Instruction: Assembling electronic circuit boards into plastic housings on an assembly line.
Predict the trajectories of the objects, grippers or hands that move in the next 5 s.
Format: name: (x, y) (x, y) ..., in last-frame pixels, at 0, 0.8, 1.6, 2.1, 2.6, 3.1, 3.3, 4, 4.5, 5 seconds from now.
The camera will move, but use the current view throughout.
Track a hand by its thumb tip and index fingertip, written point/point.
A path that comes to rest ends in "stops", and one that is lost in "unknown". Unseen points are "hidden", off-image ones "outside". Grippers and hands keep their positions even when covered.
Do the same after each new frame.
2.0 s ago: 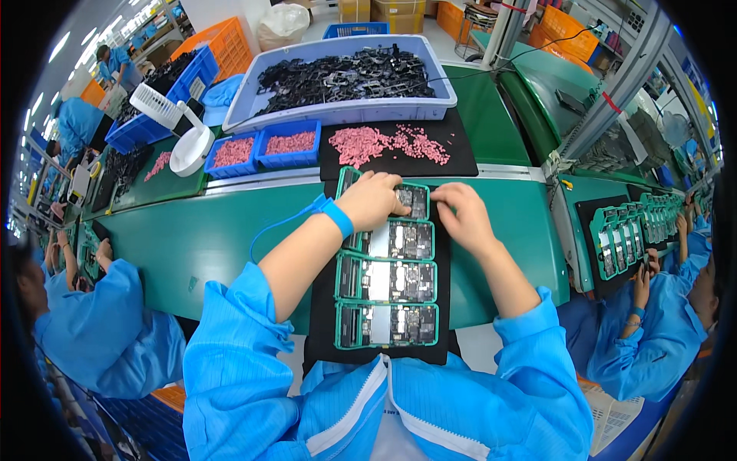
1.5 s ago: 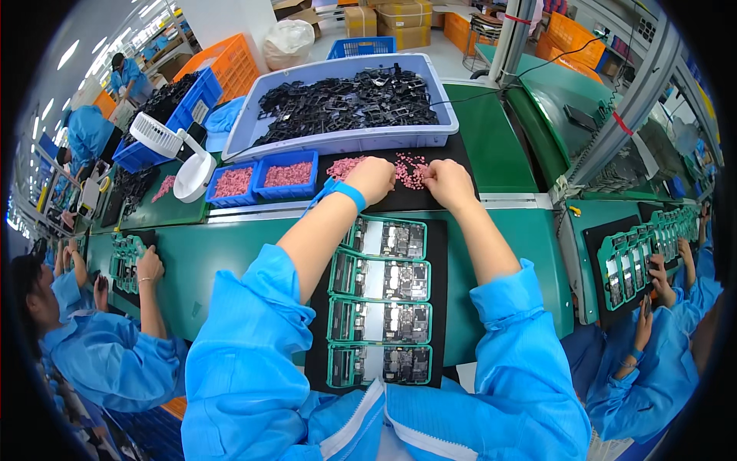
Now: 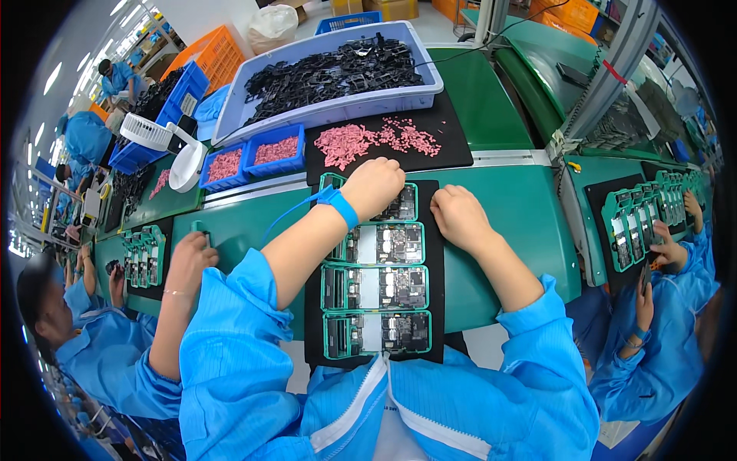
single green fixture holding a phone: (200, 234) (200, 234) (200, 234) (200, 234) (200, 234) (200, 234) (200, 234) (200, 234) (200, 234) (224, 261)
left hand: (389, 187)/(391, 185) (384, 200)/(388, 198) (376, 192)/(380, 188) (391, 149)/(393, 145) (390, 149)/(387, 150) (394, 191)/(391, 189) (393, 258)/(390, 256) (397, 289)/(398, 288) (322, 276)/(318, 267) (225, 292)/(195, 249)
right hand: (436, 207)/(439, 207) (408, 231)/(412, 229) (407, 240)/(401, 235) (405, 156)/(409, 153) (406, 148)/(410, 146) (431, 199)/(434, 197) (440, 255)/(442, 254) (434, 304)/(437, 301) (406, 330)/(406, 329) (410, 352)/(398, 347)

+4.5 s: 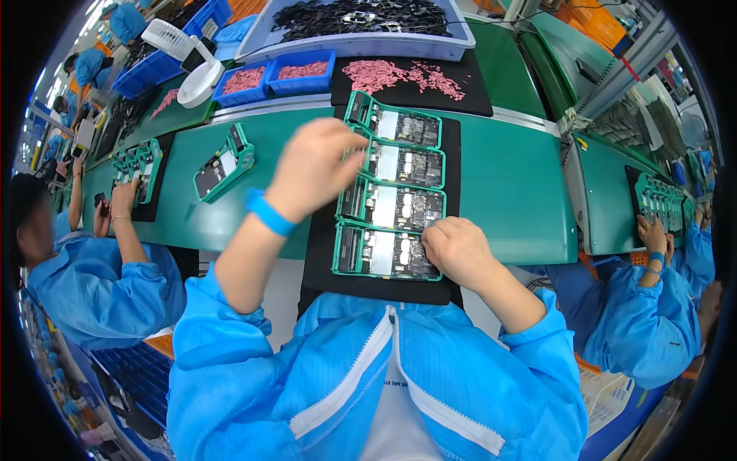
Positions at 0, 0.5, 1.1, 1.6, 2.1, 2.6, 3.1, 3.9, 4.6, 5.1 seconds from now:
black tray with four green phone fixtures: (389, 194) (389, 194) (389, 194) (389, 194) (389, 194) (389, 194) (389, 194) (435, 192) (525, 197) (526, 196)
single green fixture holding a phone: (223, 165) (232, 165) (394, 86) (522, 141) (599, 169) (616, 187) (613, 187) (622, 170) stops
left hand: (361, 159)/(358, 149) (226, 198)/(201, 149) (381, 141)/(322, 49) (353, 137)/(331, 97) (327, 163)/(315, 135) (333, 168)/(328, 151) (328, 171)/(327, 156) (372, 198)/(361, 175) (475, 196)/(474, 174) (299, 183)/(305, 178)
right hand: (430, 243)/(432, 241) (436, 265)/(426, 256) (390, 96)/(422, 68) (530, 127)/(535, 116) (598, 159)/(603, 153) (615, 182)/(616, 179) (616, 193)/(621, 187) (504, 170)/(501, 162) (572, 184)/(571, 181) (355, 209)/(361, 177)

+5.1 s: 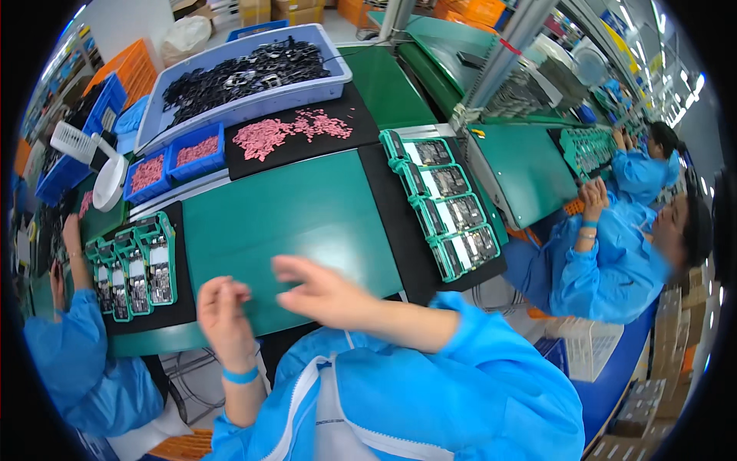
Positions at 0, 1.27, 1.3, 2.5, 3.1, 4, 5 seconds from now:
black tray with four green phone fixtures: (136, 269) (244, 307) (247, 308) (275, 268) stops
left hand: (227, 285)/(230, 277) (214, 405)/(220, 395) (228, 408)/(234, 398) (241, 362)/(244, 361) (232, 134)/(235, 131) (266, 142)/(265, 141) (267, 174)/(265, 172)
right hand: (286, 294)/(281, 259) (326, 280)/(321, 260) (328, 270)/(325, 249) (285, 251)/(293, 214) (286, 143)/(286, 138) (294, 145)/(290, 139) (313, 181)/(313, 177)

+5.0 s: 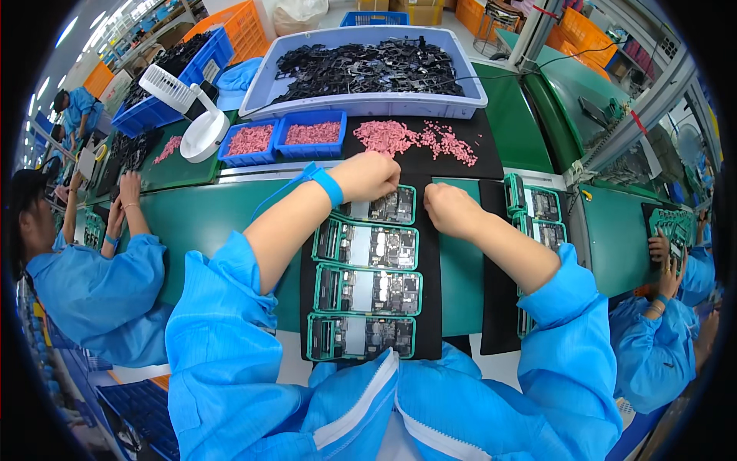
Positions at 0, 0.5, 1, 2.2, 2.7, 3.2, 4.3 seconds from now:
left hand: (389, 186)/(387, 182) (396, 144)/(396, 141) (426, 147)/(422, 148) (411, 144)/(408, 145) (404, 155)/(403, 154) (405, 156)/(405, 157) (393, 191)/(390, 190)
right hand: (431, 205)/(431, 201) (422, 137)/(422, 137) (447, 149)/(446, 147) (439, 155)/(438, 150) (436, 155)/(435, 154) (448, 156)/(448, 156) (445, 170)/(445, 170)

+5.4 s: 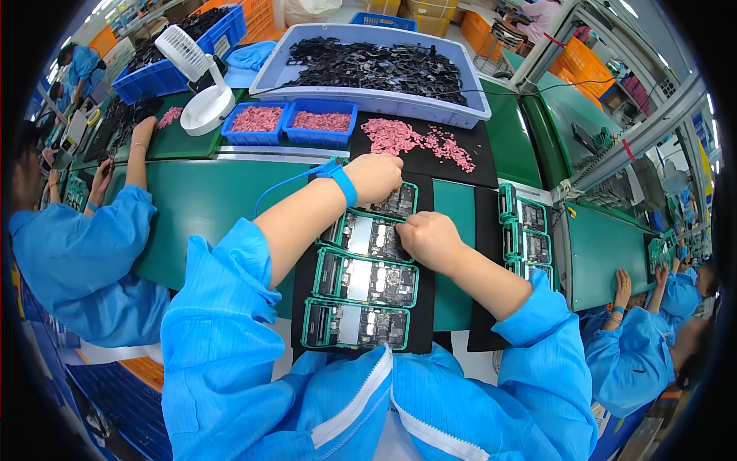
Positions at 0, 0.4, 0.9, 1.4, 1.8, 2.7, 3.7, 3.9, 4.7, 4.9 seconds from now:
left hand: (387, 189)/(390, 189) (438, 158)/(434, 154) (446, 151)/(443, 149) (426, 164)/(425, 163) (400, 240)/(397, 239) (398, 285)/(396, 284) (305, 229)/(305, 225) (304, 229)/(304, 225) (308, 222)/(303, 214) (312, 219)/(308, 213)
right hand: (406, 239)/(410, 237) (447, 199)/(444, 197) (464, 151)/(462, 150) (459, 168)/(460, 165) (439, 243)/(438, 240) (443, 257)/(440, 247) (388, 325)/(389, 324) (389, 325)/(385, 320) (427, 223)/(431, 225) (428, 223)/(434, 220)

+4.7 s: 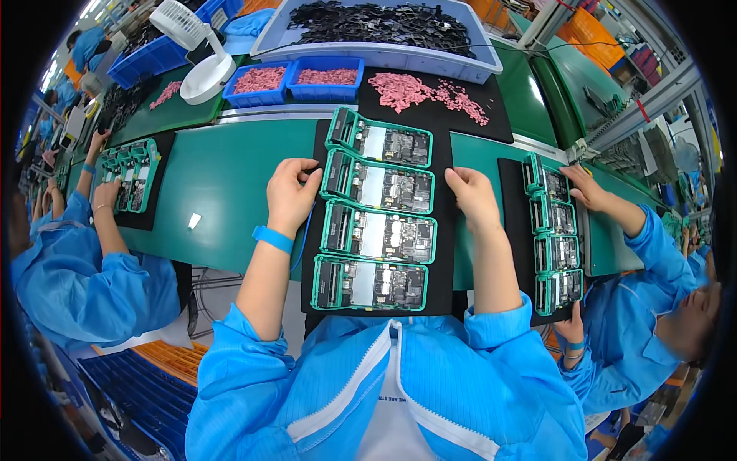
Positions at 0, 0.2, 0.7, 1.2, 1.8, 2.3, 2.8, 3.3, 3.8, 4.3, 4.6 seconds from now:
black tray with four green phone fixtures: (378, 216) (382, 213) (384, 219) (502, 209) (571, 213) (576, 222) stops
left hand: (319, 172)/(313, 165) (323, 169)/(319, 164) (322, 169)/(319, 165) (325, 164)/(325, 162) (329, 163)/(328, 160) (365, 230)/(361, 234) (532, 342)/(558, 289) (457, 94)/(459, 93) (452, 110)/(448, 111) (379, 270)/(376, 271) (368, 277)/(367, 278)
right hand: (447, 173)/(451, 176) (447, 173)/(453, 170) (463, 191)/(466, 181) (568, 238)/(574, 237) (598, 254)/(600, 252) (550, 198)/(555, 183) (466, 101)/(467, 99) (486, 103)/(483, 99) (471, 108)/(472, 107) (469, 145)/(476, 147) (465, 186)/(472, 187)

